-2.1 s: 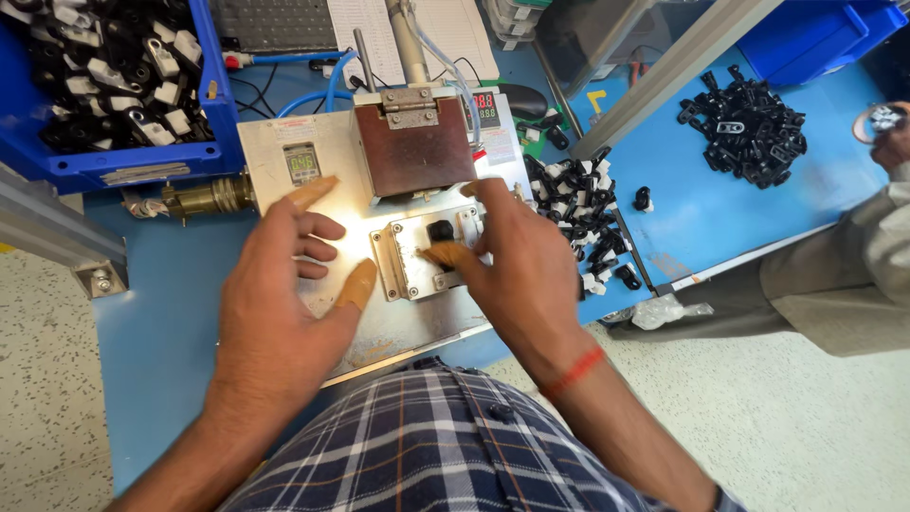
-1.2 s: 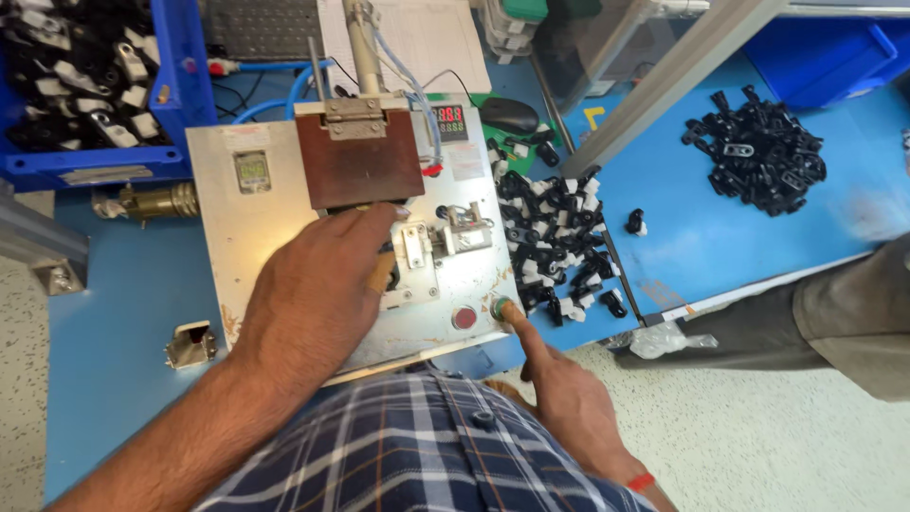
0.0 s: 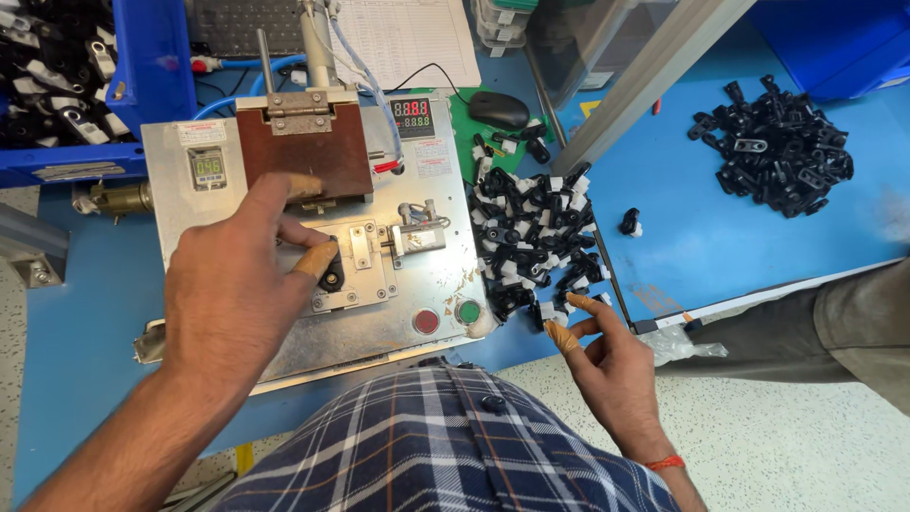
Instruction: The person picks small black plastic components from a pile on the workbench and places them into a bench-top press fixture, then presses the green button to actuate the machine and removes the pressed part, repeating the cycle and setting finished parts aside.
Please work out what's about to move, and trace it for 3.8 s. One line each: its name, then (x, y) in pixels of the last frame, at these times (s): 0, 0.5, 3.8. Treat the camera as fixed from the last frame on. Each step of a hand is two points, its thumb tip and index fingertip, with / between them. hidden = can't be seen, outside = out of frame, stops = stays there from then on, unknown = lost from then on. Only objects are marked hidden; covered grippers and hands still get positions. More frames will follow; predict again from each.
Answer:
left hand: (317, 261)/(297, 197) (312, 257)/(291, 183) (35, 133)/outside
right hand: (551, 337)/(571, 304) (612, 331)/(633, 319) (442, 349)/(482, 299)

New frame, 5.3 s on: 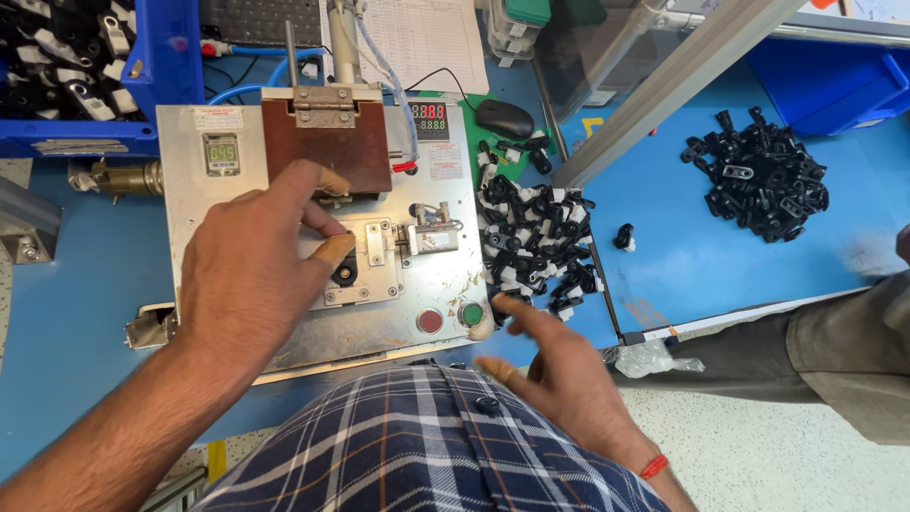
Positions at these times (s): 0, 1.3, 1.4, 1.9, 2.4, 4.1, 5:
black and white plastic component: hidden (575, 312) (586, 314) (494, 370) (457, 367) (349, 261) (349, 261)
left hand: (342, 245)/(330, 198) (344, 245)/(329, 180) (346, 246)/(323, 186) (318, 277)/(316, 204) (346, 255)/(346, 175) outside (338, 244)/(345, 202)
right hand: (488, 363)/(500, 296) (573, 322)/(576, 300) (574, 315)/(588, 298) (474, 378)/(480, 297) (456, 393)/(456, 361) (400, 352)/(452, 307) (434, 391)/(477, 308)

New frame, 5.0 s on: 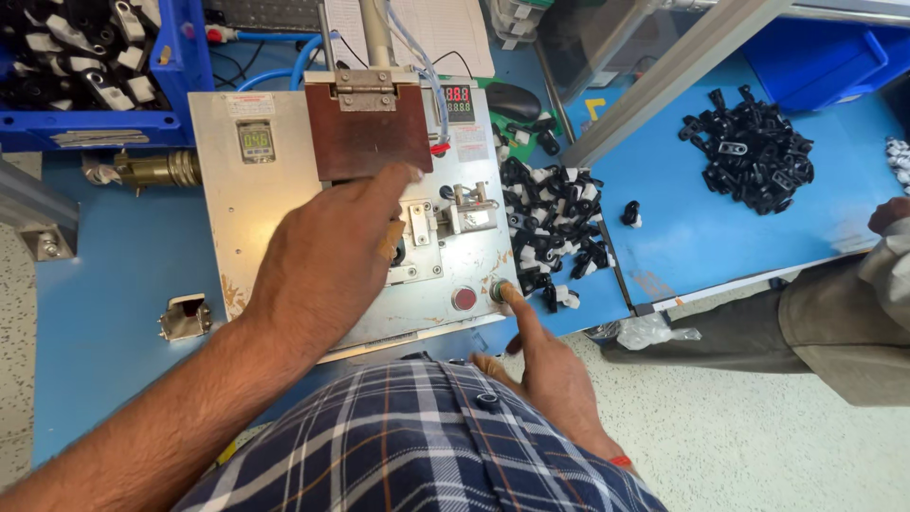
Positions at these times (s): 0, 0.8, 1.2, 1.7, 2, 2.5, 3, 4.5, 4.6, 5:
black and white plastic component: hidden hidden (590, 264) (584, 284) (600, 272) (527, 361) (485, 357) (394, 241) stops
left hand: (395, 224)/(401, 184) (399, 226)/(388, 166) (403, 227)/(395, 165) (400, 230)/(394, 161) (390, 232)/(388, 164) (404, 264)/(385, 209) (405, 236)/(405, 162) unknown
right hand: (474, 366)/(510, 286) (582, 307)/(597, 305) (563, 321)/(582, 280) (582, 289)/(589, 279) (607, 284)/(604, 262) (500, 360)/(510, 285) (507, 350)/(491, 343) (455, 299)/(489, 267) (462, 344)/(501, 291) (473, 376)/(508, 291)

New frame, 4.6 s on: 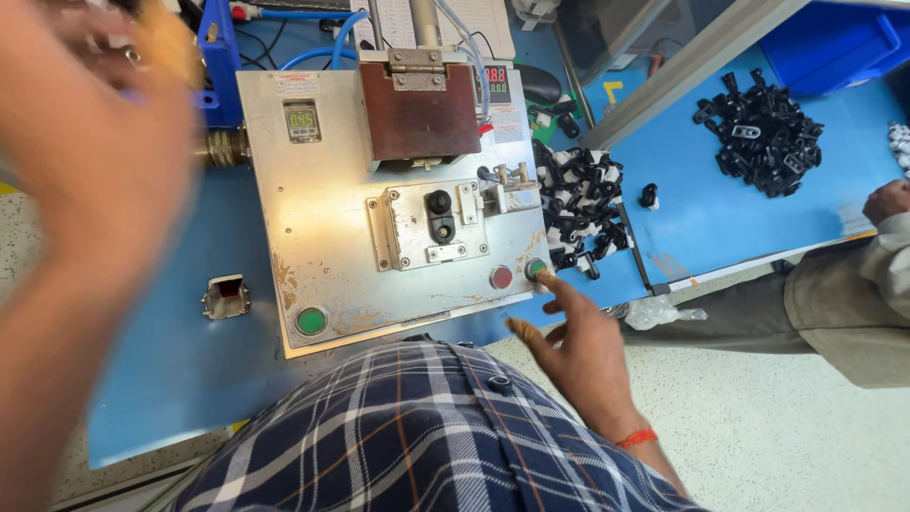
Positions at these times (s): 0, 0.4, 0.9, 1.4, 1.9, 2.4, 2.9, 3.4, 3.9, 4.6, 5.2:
black and white plastic component: (439, 216) (439, 216) (439, 216) (439, 216) (439, 216) (439, 216) (439, 216) (439, 216) (439, 216) (439, 216) (487, 129)
black and white plastic component: (586, 265) (586, 265) (586, 265) (586, 265) (586, 265) (606, 260) (592, 301) (566, 317) (547, 330) (559, 283) (507, 249)
right hand: (508, 316)/(543, 266) (512, 348)/(546, 267) (538, 344)/(550, 264) (569, 305)/(582, 239) (607, 285)/(617, 266) (599, 268)/(608, 244) (582, 316)/(584, 243) (549, 337)/(552, 252) (536, 338)/(548, 262) (575, 279)/(559, 264) (506, 245)/(521, 231)

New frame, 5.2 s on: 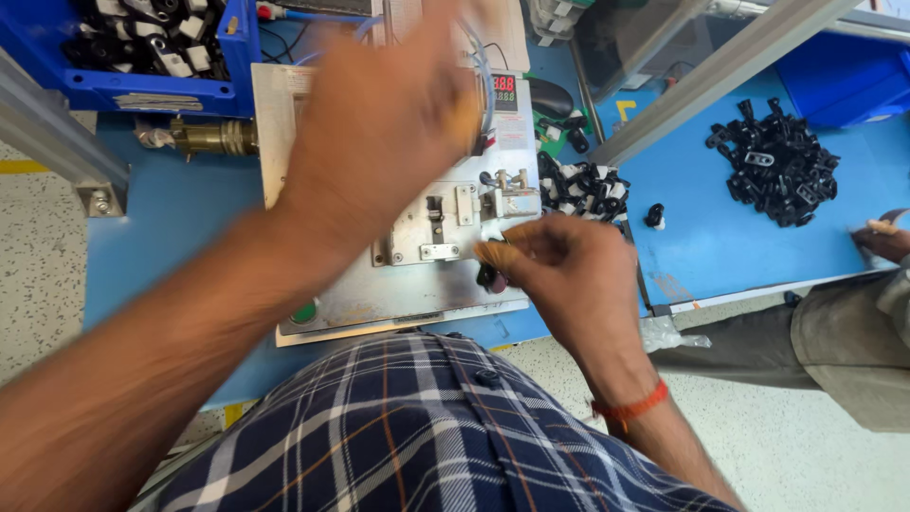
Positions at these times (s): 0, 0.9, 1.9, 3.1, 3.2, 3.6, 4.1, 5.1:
black and white plastic component: (491, 259) (430, 217) (440, 205) (435, 213) (436, 213) (433, 226) stops
left hand: (453, 88)/(439, 94) (107, 37)/outside (304, 317)/(247, 276) (323, 274)/(262, 180) (330, 266)/(276, 175) (358, 266)/(337, 183) (437, 229)/(430, 178) (445, 211)/(439, 148)
right hand: (489, 255)/(505, 243) (458, 222)/(472, 209) (411, 209)/(433, 173) (406, 215)/(453, 179) (408, 214)/(453, 178) (479, 273)/(516, 250) (514, 349)/(536, 276) (598, 274)/(619, 267)

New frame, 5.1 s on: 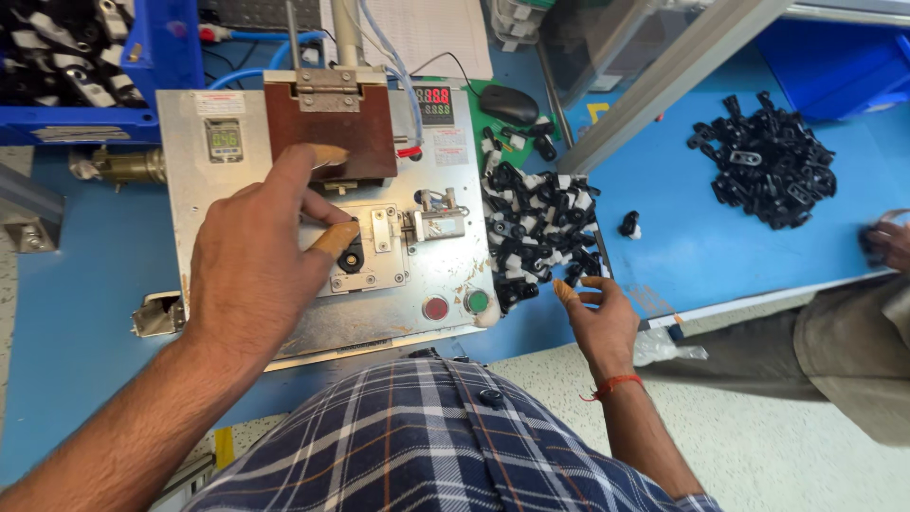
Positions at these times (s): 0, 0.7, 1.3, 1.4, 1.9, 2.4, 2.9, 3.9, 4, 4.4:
black and white plastic component: (350, 252) (350, 252) (350, 252) (350, 252) (350, 252) (350, 252) (350, 252) (350, 242) (350, 241) (157, 36)
black and white plastic component: hidden (585, 282) (498, 347) (492, 365) (485, 386) (474, 381) (472, 376) (426, 357) (425, 348) (331, 246)
left hand: (342, 235)/(325, 166) (343, 237)/(335, 157) (336, 241)/(341, 173) (339, 240)/(344, 172) (337, 257)/(336, 189) (329, 249)/(333, 182) (330, 233)/(334, 165) (338, 241)/(334, 181) (335, 235)/(340, 175) (40, 27)/outside
right hand: (559, 288)/(585, 279) (581, 290)/(597, 278) (483, 350)/(487, 299) (473, 367)/(477, 301) (472, 389)/(484, 309) (458, 385)/(475, 300) (454, 388)/(476, 297) (457, 354)/(441, 337) (454, 344)/(444, 322) (329, 238)/(352, 220)

